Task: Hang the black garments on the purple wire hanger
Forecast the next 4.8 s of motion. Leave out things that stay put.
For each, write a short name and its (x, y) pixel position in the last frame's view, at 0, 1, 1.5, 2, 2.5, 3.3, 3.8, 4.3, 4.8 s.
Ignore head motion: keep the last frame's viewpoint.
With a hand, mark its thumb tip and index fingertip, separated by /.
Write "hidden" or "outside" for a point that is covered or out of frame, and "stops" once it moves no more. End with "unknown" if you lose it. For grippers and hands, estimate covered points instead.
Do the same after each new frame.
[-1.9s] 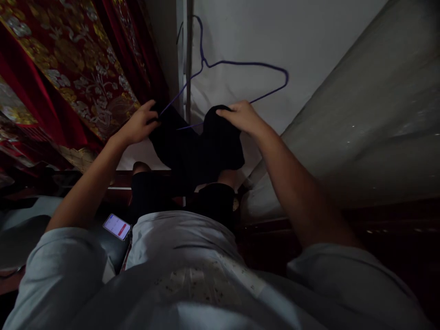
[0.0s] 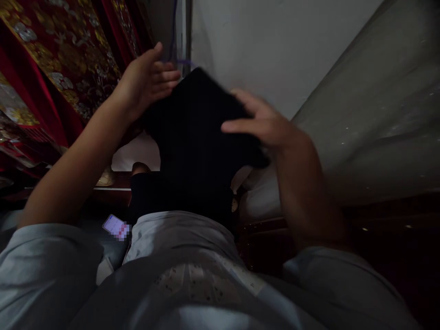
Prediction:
black short-sleeved top: (198, 133) (182, 115) (189, 133) (181, 130) (182, 130) (181, 130) (178, 134) (182, 136) (190, 135)
purple wire hanger: (182, 66) (179, 81) (178, 89) stops
left hand: (156, 56)/(175, 71) (164, 126)/(163, 118) (185, 167)/(182, 169) (188, 172)/(170, 156) (183, 177)/(166, 159) (178, 176)/(178, 170) (185, 165)/(185, 159) (176, 88)/(172, 92) unknown

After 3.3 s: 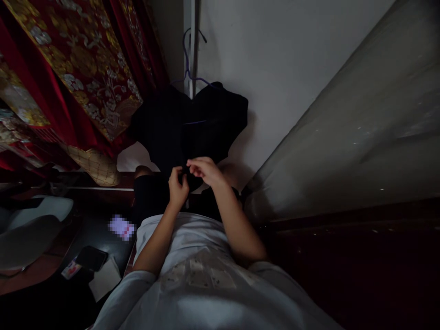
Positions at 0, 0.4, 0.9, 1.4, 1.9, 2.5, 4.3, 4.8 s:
black short-sleeved top: (188, 130) (184, 134) (188, 135) (197, 135) (185, 179) (199, 170) (195, 135) (210, 126)
purple wire hanger: (188, 86) (188, 86) (188, 86) (188, 86) (188, 86) (188, 86) (191, 84) (189, 73)
left hand: (184, 176)/(184, 170) (190, 165)/(191, 159) (184, 87)/(180, 92) unknown
right hand: (188, 159)/(190, 165) (194, 89)/(196, 106) (190, 112)/(196, 119) (189, 147)/(192, 153) (180, 162)/(179, 151) (208, 127)/(203, 122) unknown

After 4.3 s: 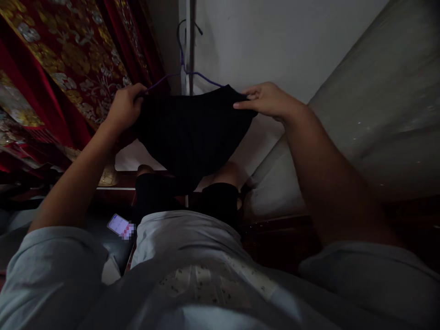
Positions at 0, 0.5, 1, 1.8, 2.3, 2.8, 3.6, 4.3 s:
black short-sleeved top: (192, 133) (207, 124) (191, 126) (170, 175) (184, 126) (184, 132) (183, 130) (186, 131)
purple wire hanger: (186, 81) (184, 69) (178, 74) (158, 92) (213, 66) (204, 74) (190, 85) (190, 85)
left hand: (151, 98)/(147, 94) (154, 77)/(152, 85) unknown

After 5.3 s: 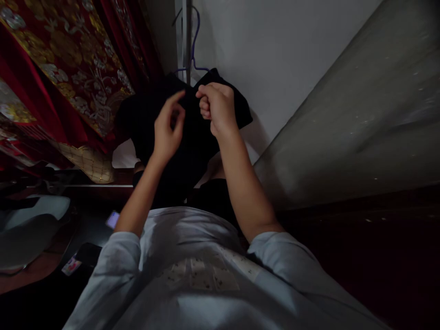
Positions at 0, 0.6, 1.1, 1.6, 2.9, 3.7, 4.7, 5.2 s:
black short-sleeved top: (186, 133) (174, 124) (189, 171) (190, 164) (194, 131) (195, 127) (153, 154) (183, 118)
purple wire hanger: (191, 72) (191, 72) (191, 72) (191, 72) (185, 76) (189, 69) (123, 99) (183, 81)
left hand: (188, 119)/(186, 104) (98, 105)/(108, 103) (173, 138)/(174, 140) unknown
right hand: (198, 84)/(199, 98) (185, 141)/(186, 147) (190, 150)/(193, 148) (187, 137)/(187, 135) (249, 93)/(242, 99) (261, 80)/(246, 89) (202, 104)/(198, 111) unknown

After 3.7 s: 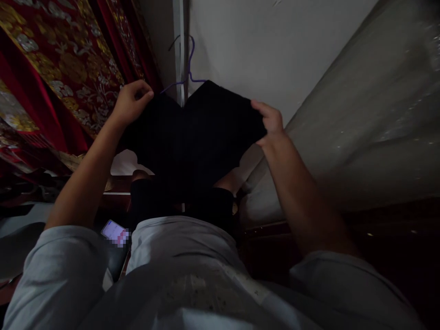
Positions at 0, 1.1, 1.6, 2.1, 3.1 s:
black short-sleeved top: (192, 138) (152, 164) (181, 130) (180, 143) (179, 137)
purple wire hanger: (187, 86) (125, 111) (178, 104) stops
left hand: (154, 97)/(152, 96) (132, 112)/(122, 105) (151, 129)/(145, 121) (172, 144)/(168, 147) (187, 182)/(185, 180)
right hand: (253, 97)/(240, 104) (199, 118)/(196, 123) unknown

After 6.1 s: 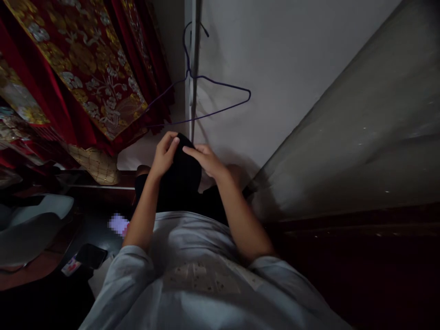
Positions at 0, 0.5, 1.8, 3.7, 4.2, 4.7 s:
black short-sleeved top: (182, 174) (208, 172) (190, 148) (198, 132) (203, 137) (195, 131)
purple wire hanger: (191, 93) (191, 93) hidden (188, 81) (188, 81) (183, 77)
left hand: (179, 138)/(181, 141) (193, 188)/(192, 189) unknown
right hand: (181, 150)/(185, 159) (208, 140)/(213, 139) (225, 115)/(235, 120) unknown

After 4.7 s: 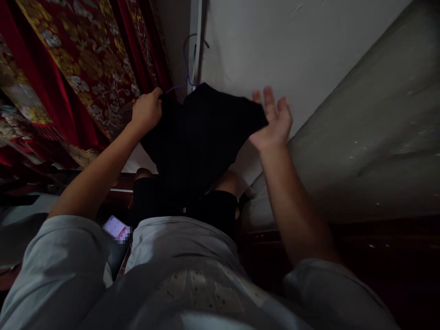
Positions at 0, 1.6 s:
black short-sleeved top: (196, 138) (185, 138)
purple wire hanger: (187, 87) (214, 76)
right hand: (273, 96)/(261, 86) (215, 129)/(235, 81)

